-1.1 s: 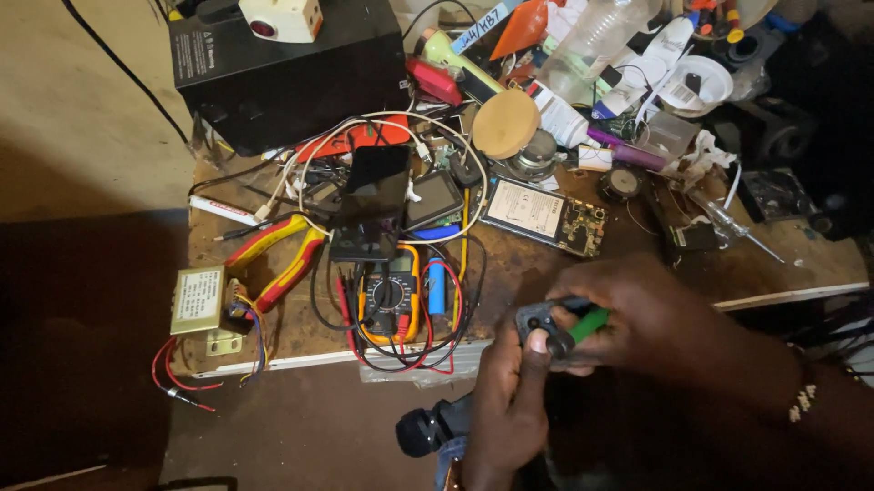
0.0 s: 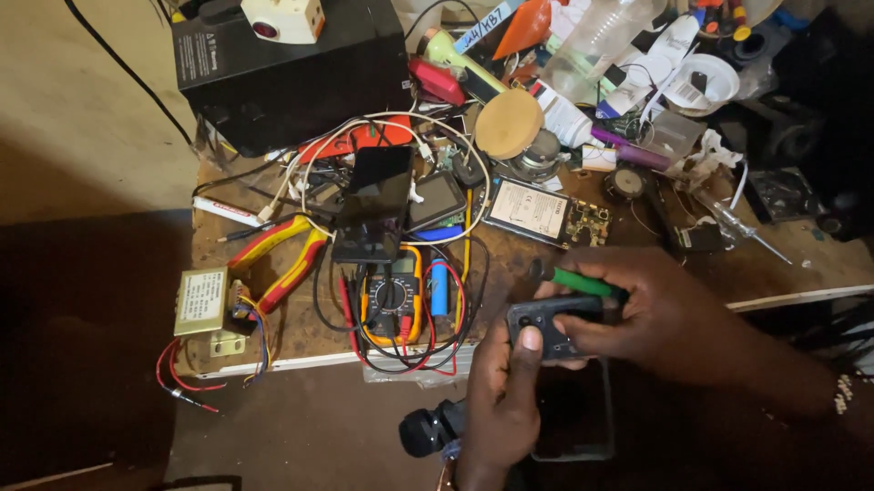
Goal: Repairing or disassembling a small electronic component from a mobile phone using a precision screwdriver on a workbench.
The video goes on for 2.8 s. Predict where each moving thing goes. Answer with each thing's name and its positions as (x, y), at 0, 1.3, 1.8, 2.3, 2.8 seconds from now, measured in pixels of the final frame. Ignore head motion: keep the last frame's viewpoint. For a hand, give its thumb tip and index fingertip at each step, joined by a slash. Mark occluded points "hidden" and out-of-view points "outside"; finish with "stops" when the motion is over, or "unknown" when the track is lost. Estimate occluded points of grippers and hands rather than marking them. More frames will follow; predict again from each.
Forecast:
green precision screwdriver: (583, 284) (649, 250) (717, 288) (641, 355) (648, 381)
dark grey phone frame piece: (554, 329) (555, 330) (542, 316) (524, 320) (525, 332)
left hand: (532, 329)/(549, 292) (526, 330)/(554, 315) (517, 325)/(532, 285) (516, 326)/(515, 311) (514, 333)/(524, 313)
right hand: (552, 330)/(543, 302) (595, 263)/(612, 254) (620, 305)/(589, 304) (574, 363)/(561, 345) (550, 363)/(557, 361)

